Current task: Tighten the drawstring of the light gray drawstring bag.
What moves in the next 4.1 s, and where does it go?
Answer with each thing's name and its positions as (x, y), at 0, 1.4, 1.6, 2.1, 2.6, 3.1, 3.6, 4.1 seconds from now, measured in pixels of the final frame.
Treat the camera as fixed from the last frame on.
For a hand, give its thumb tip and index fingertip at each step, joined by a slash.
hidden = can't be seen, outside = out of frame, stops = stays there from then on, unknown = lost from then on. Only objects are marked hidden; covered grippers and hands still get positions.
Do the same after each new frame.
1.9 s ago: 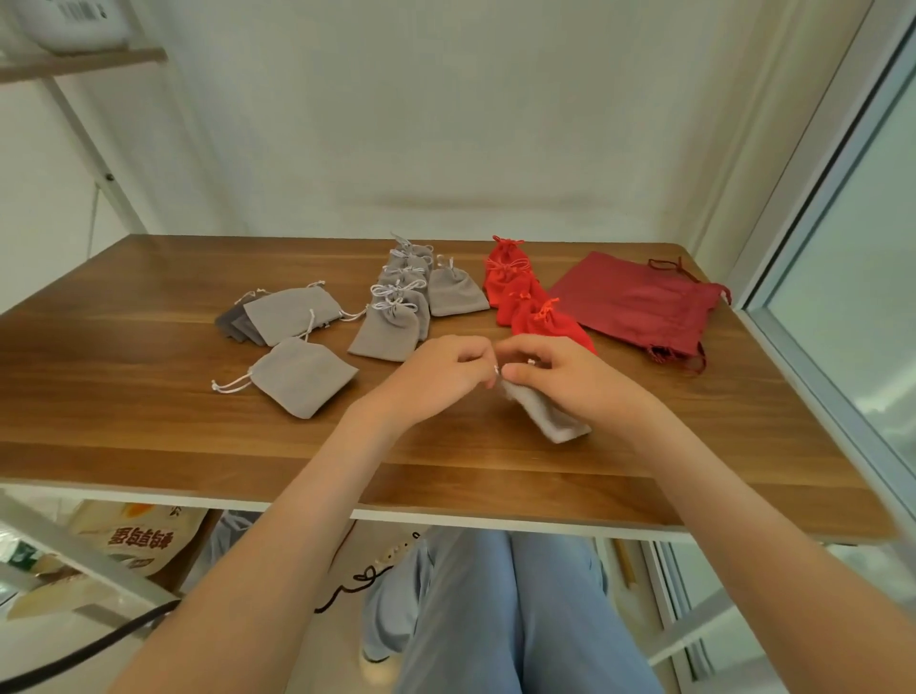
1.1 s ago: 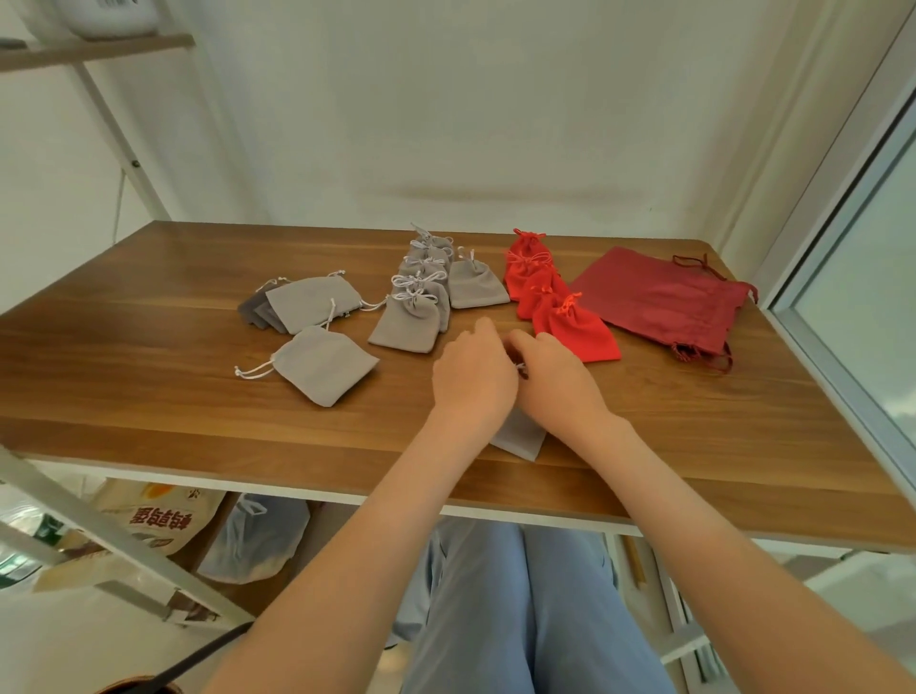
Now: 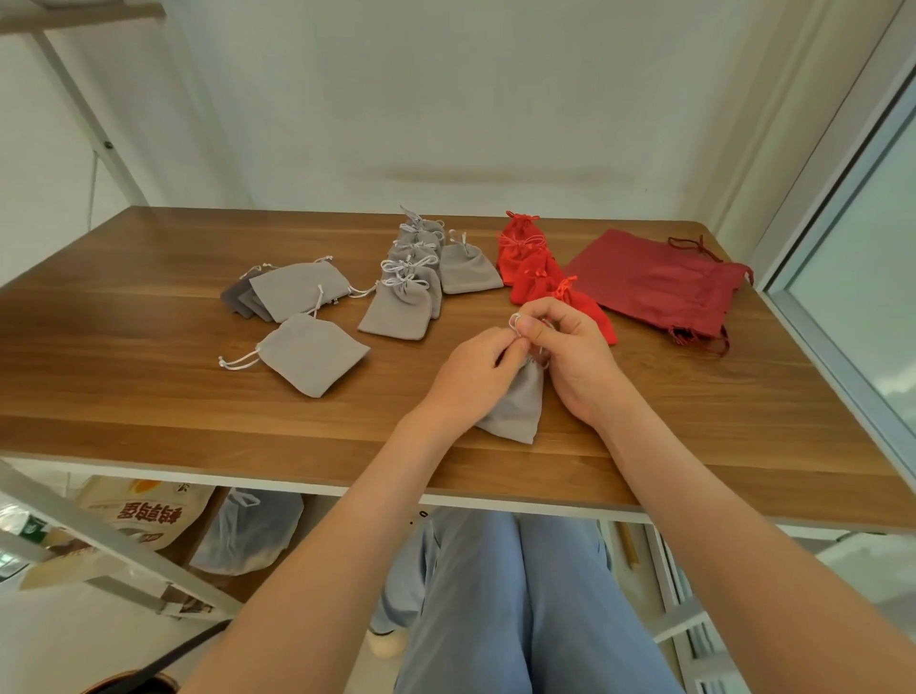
light gray drawstring bag: (517, 399) (506, 391) (505, 391) (506, 396) (513, 398) (505, 392) (500, 385) (500, 381)
left hand: (525, 339)/(521, 363) (495, 321)/(499, 321) (494, 324)/(511, 334) (490, 329)/(505, 338) (520, 334)/(506, 345) (492, 325)/(500, 348) (492, 315)/(498, 347) (507, 324)/(511, 331)
right hand: (512, 321)/(516, 323) (518, 321)/(502, 336) (506, 339)/(491, 339) (507, 344)/(496, 315) (513, 345)/(504, 335) (509, 337)/(514, 317) (491, 342)/(483, 350) (503, 342)/(490, 345)

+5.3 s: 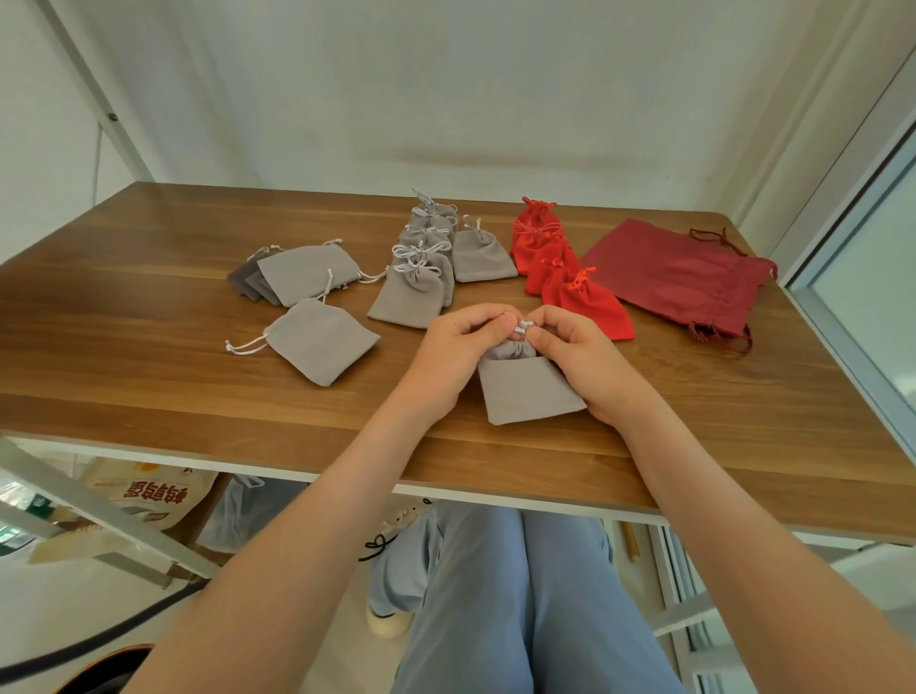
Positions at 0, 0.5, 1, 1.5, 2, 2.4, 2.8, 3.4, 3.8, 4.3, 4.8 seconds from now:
light gray drawstring bag: (525, 385) (527, 392) (524, 392) (526, 392) (514, 389) (510, 390) (501, 395) (497, 391) (487, 388) (495, 361) (479, 323)
left hand: (515, 320)/(527, 327) (513, 330)/(521, 325) (508, 326)/(522, 327) (514, 333)/(518, 334) (494, 329)/(491, 338) (503, 319)/(500, 324) (487, 323)/(495, 310) (499, 316)/(495, 301) (496, 312)/(473, 312) (472, 307)/(470, 316) (458, 277)/(454, 296)
right hand: (520, 329)/(515, 340) (520, 331)/(520, 342) (520, 330)/(514, 341) (523, 330)/(520, 342) (531, 320)/(517, 337) (513, 326)/(501, 328) (508, 333)/(493, 328) (509, 326)/(501, 338) (504, 328)/(490, 339) (522, 319)/(520, 327) (494, 312)/(515, 277)

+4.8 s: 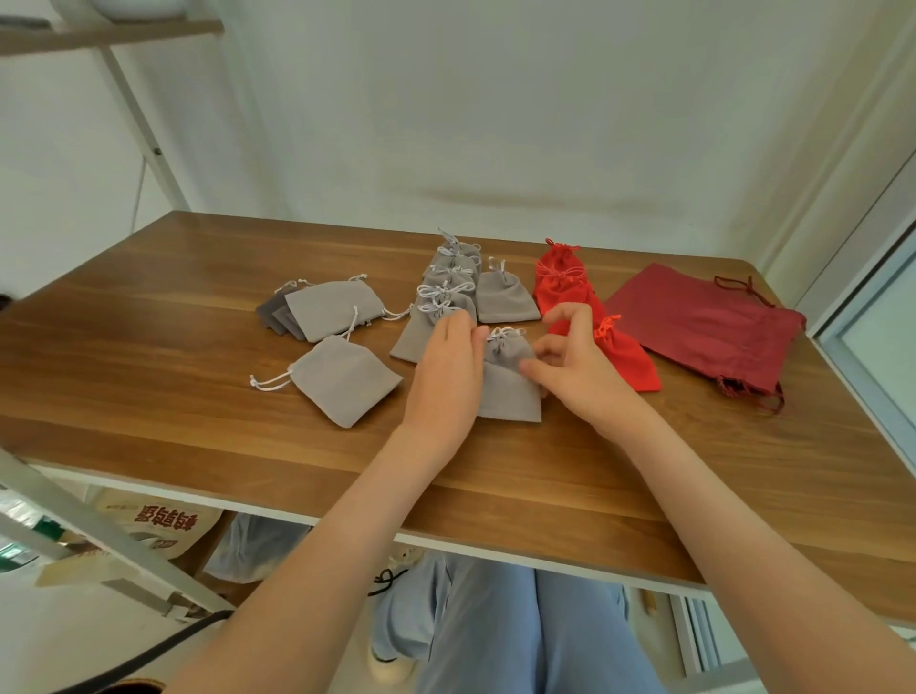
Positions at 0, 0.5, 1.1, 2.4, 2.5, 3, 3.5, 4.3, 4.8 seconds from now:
light gray drawstring bag: (508, 379) (500, 314) (506, 308) stops
light gray drawstring bag: (343, 379) (320, 371) (458, 372) (495, 414) (496, 416) (536, 407) (510, 412) (500, 437) (526, 441)
left hand: (484, 323)/(479, 342) (412, 374)/(375, 339) (491, 350)/(489, 361) (462, 346)/(482, 349) (463, 343)/(479, 355) (491, 356)/(472, 393) (497, 358)/(496, 377) (487, 344)/(482, 377) (502, 346)/(510, 389)
right hand: (518, 359)/(540, 324) (530, 306)/(515, 307) (477, 318)/(463, 324) (524, 360)/(511, 367) (526, 363)/(520, 372) (603, 330)/(583, 346) (525, 345)/(503, 337) (493, 372)/(498, 399) (501, 374)/(503, 362)

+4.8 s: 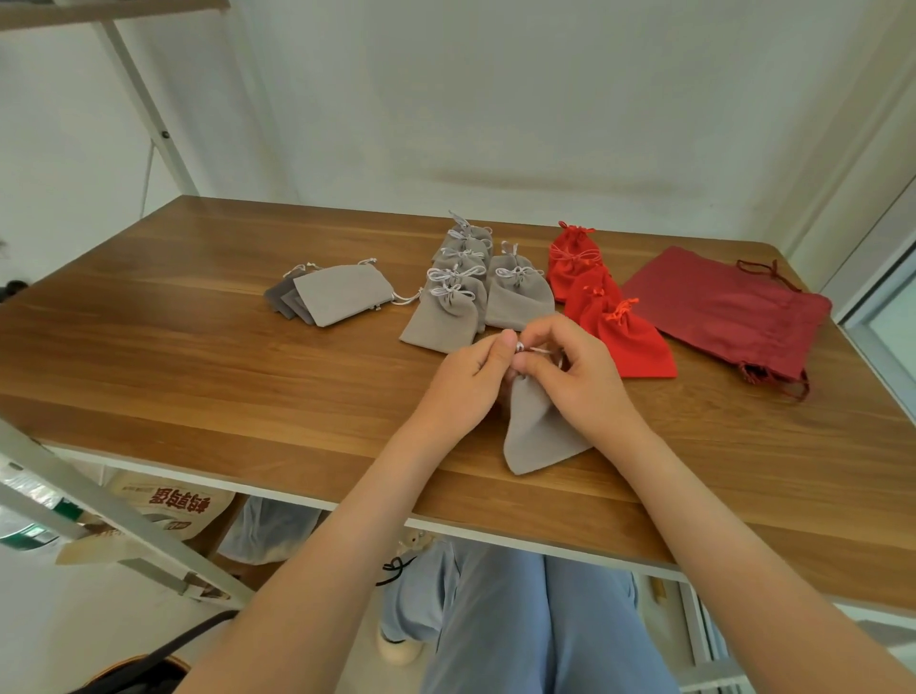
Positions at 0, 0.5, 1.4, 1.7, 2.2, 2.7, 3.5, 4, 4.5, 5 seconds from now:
light gray drawstring bag: (540, 426) (513, 405) (523, 374) (505, 353) (522, 368) (525, 389) (540, 375) (535, 367) stops
left hand: (514, 329)/(523, 373) (502, 319)/(506, 344) (521, 308)/(536, 322) (499, 300)/(515, 303) (522, 310)/(541, 317) (530, 326)/(548, 341) (550, 324)/(560, 336) (537, 303)/(548, 308) (529, 296)/(542, 298) (529, 304)/(546, 314)
right hand: (513, 358)/(516, 346) (508, 330)/(515, 339) (528, 304)/(523, 299) (521, 317)/(516, 290) (530, 304)/(520, 305) (536, 304)/(511, 312) (552, 308)/(544, 308) (561, 329)/(557, 339) (556, 287)/(547, 320) (554, 292)/(548, 309)

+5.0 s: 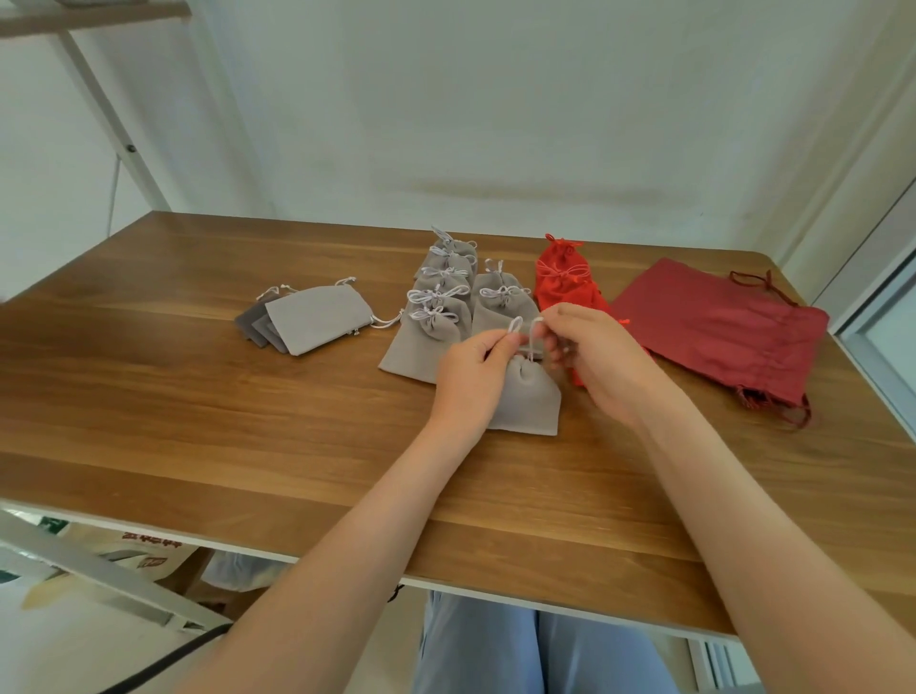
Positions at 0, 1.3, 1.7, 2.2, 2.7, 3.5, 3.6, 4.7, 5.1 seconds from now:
light gray drawstring bag: (527, 396) (521, 398) (521, 402) (525, 400) (541, 419) (541, 415) (540, 414) (520, 351) (498, 344)
left hand: (514, 330)/(533, 339) (511, 332)/(520, 351) (511, 329)/(516, 348) (522, 335)/(535, 342) (521, 362)/(518, 367) (515, 347)/(514, 363) (515, 348)/(516, 362) (493, 308)/(479, 291) (357, 344)/(354, 320)
right hand: (541, 317)/(535, 336) (522, 342)/(528, 324) (512, 355)/(505, 359) (517, 347)/(506, 359) (528, 352)/(530, 374) (529, 349)/(506, 357) (530, 348)/(522, 359) (526, 312)/(548, 290) (531, 325)/(528, 311)

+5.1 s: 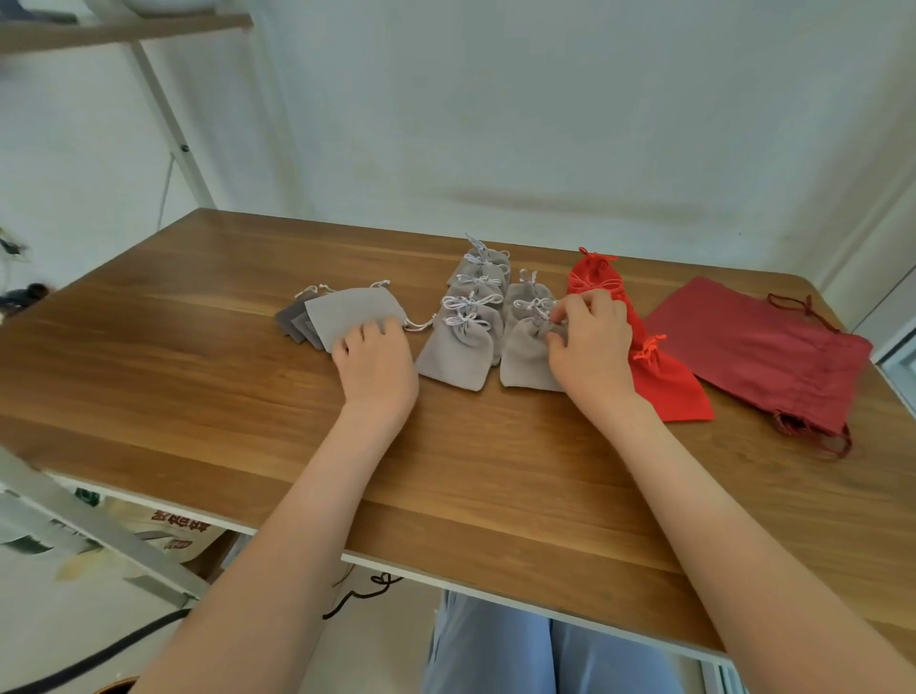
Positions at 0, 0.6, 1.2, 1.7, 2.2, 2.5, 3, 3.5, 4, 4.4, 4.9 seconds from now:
light gray drawstring bag: (531, 353) (546, 327) stops
light gray drawstring bag: (355, 313) (386, 298) (459, 291) (580, 379) (577, 381) (573, 399) (580, 421) (582, 412) (581, 414) (573, 413) (575, 421)
left hand: (389, 346)/(388, 322) (375, 312)/(370, 311) (476, 321)/(481, 329) (541, 312)/(536, 351) (523, 307)/(499, 352) (520, 307)/(527, 347) (538, 329)/(539, 350) (560, 344)/(562, 375) (564, 349)/(574, 372) (549, 341)/(556, 348) (572, 358)/(586, 352)
right hand: (562, 337)/(559, 323) (477, 319)/(464, 297) (473, 289)/(466, 275) (586, 300)/(579, 328) (670, 307)/(659, 330) (629, 294)/(608, 300) (550, 358)/(543, 361) (564, 334)/(566, 332) (570, 333)/(556, 318) (562, 338)/(555, 336) (562, 337)/(567, 339)

